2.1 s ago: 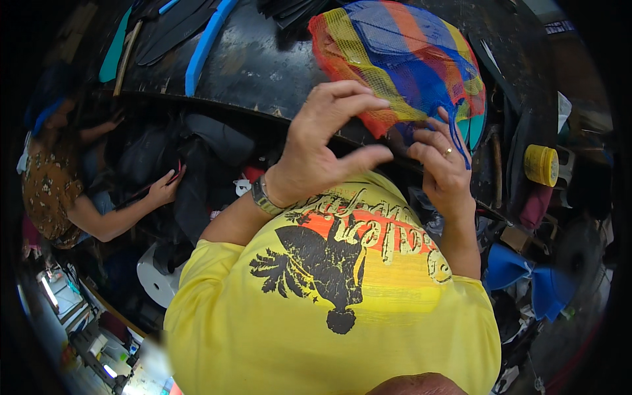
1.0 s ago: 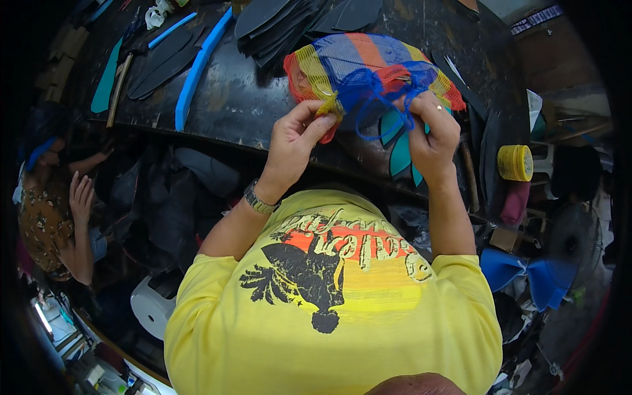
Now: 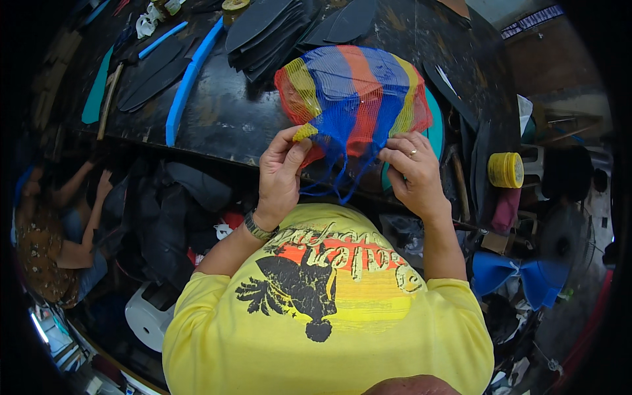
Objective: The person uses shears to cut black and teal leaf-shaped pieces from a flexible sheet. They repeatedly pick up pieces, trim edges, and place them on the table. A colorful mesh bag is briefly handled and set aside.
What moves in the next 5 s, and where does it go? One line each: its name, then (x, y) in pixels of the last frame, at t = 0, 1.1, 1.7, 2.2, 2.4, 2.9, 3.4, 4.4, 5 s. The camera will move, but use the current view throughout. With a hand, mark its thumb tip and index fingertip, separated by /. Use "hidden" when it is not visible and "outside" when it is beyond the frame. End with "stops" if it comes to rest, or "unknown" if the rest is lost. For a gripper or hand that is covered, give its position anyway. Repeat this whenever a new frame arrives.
colorful mesh bag: (354, 101) (366, 82) (361, 86) (360, 90) (363, 90) (363, 93) stops
left hand: (301, 142)/(308, 126) (317, 103)/(329, 82) (347, 146)/(361, 123) (340, 112)/(329, 73) (347, 120)/(329, 59) (344, 120)/(329, 66) (343, 132)/(358, 79) (334, 134)/(334, 76) (333, 135)/(337, 79)
right hand: (390, 163)/(384, 153) (385, 82)/(399, 84) (379, 75)/(375, 53) (378, 107)/(387, 99) (385, 116)/(396, 101) (389, 119)/(397, 104) (375, 122)/(376, 109) (380, 129)/(374, 114) (371, 119)/(371, 105)

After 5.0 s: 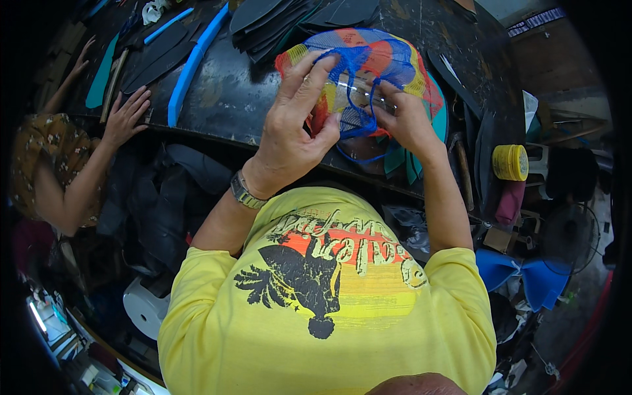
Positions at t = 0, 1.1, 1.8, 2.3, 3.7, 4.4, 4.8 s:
colorful mesh bag: (360, 79) (362, 87) (362, 66) (486, 52) (503, 90) stops
brown cardboard template: hidden (479, 130) (486, 145) (486, 145) (464, 132) (492, 155) (492, 155)
left hand: (331, 115)/(335, 59) (340, 165)/(359, 112) (381, 127)/(398, 105) (326, 131)/(330, 120) (354, 129)/(356, 97) (355, 129)/(351, 92) (346, 129)/(337, 95)
right hand: (372, 104)/(372, 92) (479, 153)/(490, 145) (384, 78)/(377, 64) (526, 22)/(519, 18) (464, 159)/(478, 149) (449, 156)/(454, 147) (457, 140)/(461, 137)

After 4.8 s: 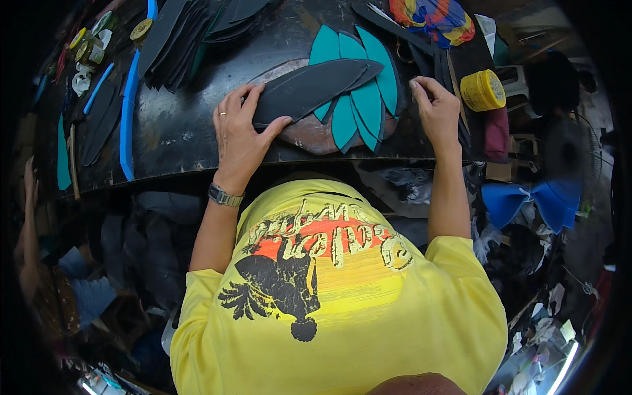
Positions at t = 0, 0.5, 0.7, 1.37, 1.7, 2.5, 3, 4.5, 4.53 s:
orange and black shears: hidden hidden hidden hidden hidden (399, 33) (399, 33) (424, 19) (423, 21)
black and teal leaf-shaped piece: (389, 25) (388, 25) (388, 24) (388, 25) (387, 27) (444, 11) outside (302, 73) (302, 73)
black leaf-shaped piece: (308, 91) (309, 90) (307, 90) (308, 90) (307, 90) (308, 91) (311, 89) (336, 81) (336, 81)
left hand: (285, 118)/(264, 88) (280, 118)/(264, 92) (278, 118)/(262, 93) (280, 118)/(264, 93) (280, 117)/(264, 93) (282, 117)/(265, 93) (292, 116)/(276, 83) (303, 109)/(303, 92) (302, 108)/(302, 90)
right hand: (413, 86)/(417, 81) (415, 52)/(416, 37) (414, 53)/(415, 38) (406, 54)/(420, 36) (405, 54)/(421, 33) (445, 41)/(440, 38) (435, 52)/(431, 44) (421, 41)/(421, 27) (428, 46)/(425, 30)

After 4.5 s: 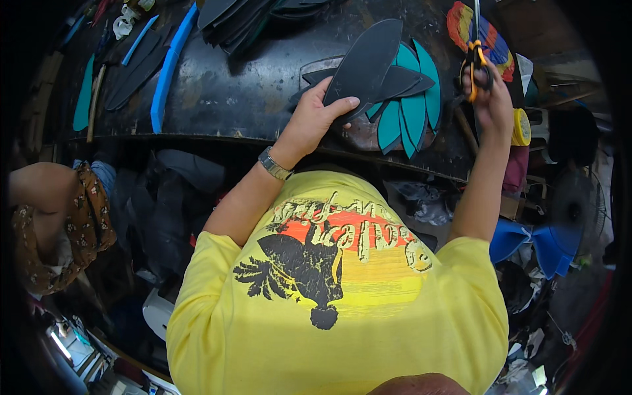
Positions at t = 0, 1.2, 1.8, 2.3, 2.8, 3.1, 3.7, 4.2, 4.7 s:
orange and black shears: (476, 49) (400, 156) (391, 168) (387, 174) (390, 182) (388, 181) (389, 168) (394, 168) (397, 171)
black and teal leaf-shaped piece: (363, 67) (306, 48) (293, 63) (293, 63) (293, 63) (293, 63) (293, 63) hidden hidden
black leaf-shaped piece: (393, 83) (393, 83) (373, 80) (370, 90) (380, 96) (373, 94) (327, 75) (291, 64) (291, 64)
black leaf-shaped piece: (424, 84) (424, 84) (424, 84) (424, 84) (424, 84) (424, 84) (374, 77) (385, 81) (389, 88)
left hand: (357, 99)/(357, 83) (296, 65)/(284, 51) (343, 105)/(339, 76) (352, 104)/(350, 97) (353, 112)/(360, 98) (349, 109)/(354, 97) (345, 92)/(341, 57) (367, 97)/(365, 84) (362, 100)/(365, 90)
right hand: (477, 73)/(475, 57) (400, 184)/(402, 176) (395, 195)/(399, 188) (401, 205)/(400, 192) (411, 212)/(398, 195) (400, 209)/(399, 194) (403, 194)/(387, 183) (405, 199)/(392, 183) (404, 202)/(406, 187)

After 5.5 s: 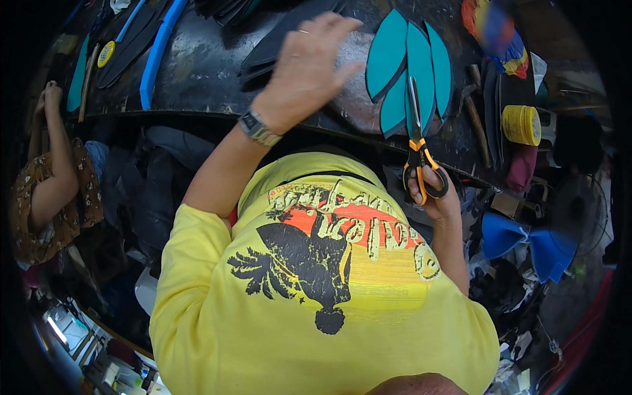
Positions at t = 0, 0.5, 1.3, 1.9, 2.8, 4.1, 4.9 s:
orange and black shears: (417, 143) (414, 141) (443, 122) (447, 48) (418, 128) (395, 175) (466, 99)
teal and black leaf-shaped piece: (386, 53) (404, 29) (358, 46) (258, 6) (363, 78) (367, 80) (282, 27)
left hand: (359, 68)/(359, 25) (394, 42)/(398, 14) (359, 51)/(357, 31) (251, 27)/(270, 8) (343, 103)/(349, 79) (343, 104)/(352, 85) (377, 71)/(394, 41)
right hand: (424, 168)/(414, 171) (424, 162)/(412, 172) (438, 151)/(429, 148) (446, 56)/(433, 59) (421, 167)/(408, 144) (408, 210)/(407, 191) (447, 123)/(459, 122)

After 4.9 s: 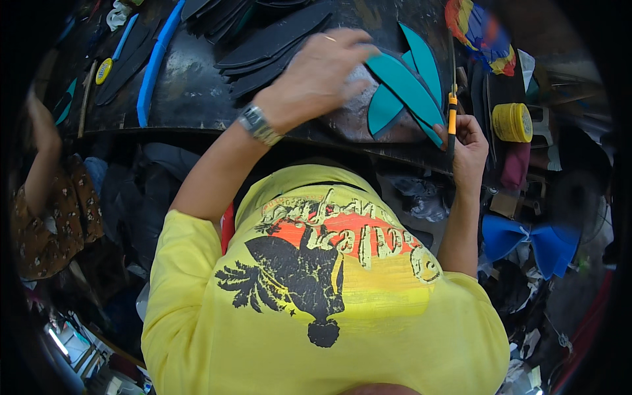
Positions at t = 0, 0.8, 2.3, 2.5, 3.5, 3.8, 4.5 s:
orange and black shears: (452, 102) (416, 141) (386, 172) (386, 174) (385, 157) (408, 152) (405, 162)
teal and black leaf-shaped piece: (405, 87) (390, 18) (364, 84) (368, 86) (337, 55) (310, 29) (310, 29)
teal and black leaf-shaped piece: (427, 125) (427, 125) (427, 125) (427, 125) (427, 125) (427, 125) (436, 45)
left hand: (363, 81)/(377, 50) (378, 9)/(379, 13) (348, 101)/(354, 89) (349, 104)/(355, 90) (333, 72)/(328, 53) (358, 65)/(366, 30) (408, 55)/(406, 45)
right hand: (435, 127)/(448, 125) (424, 161)/(417, 170) (397, 202)/(397, 189) (398, 202)/(397, 188) (385, 190)/(397, 181) (401, 180)/(409, 175) (404, 189)/(405, 186)

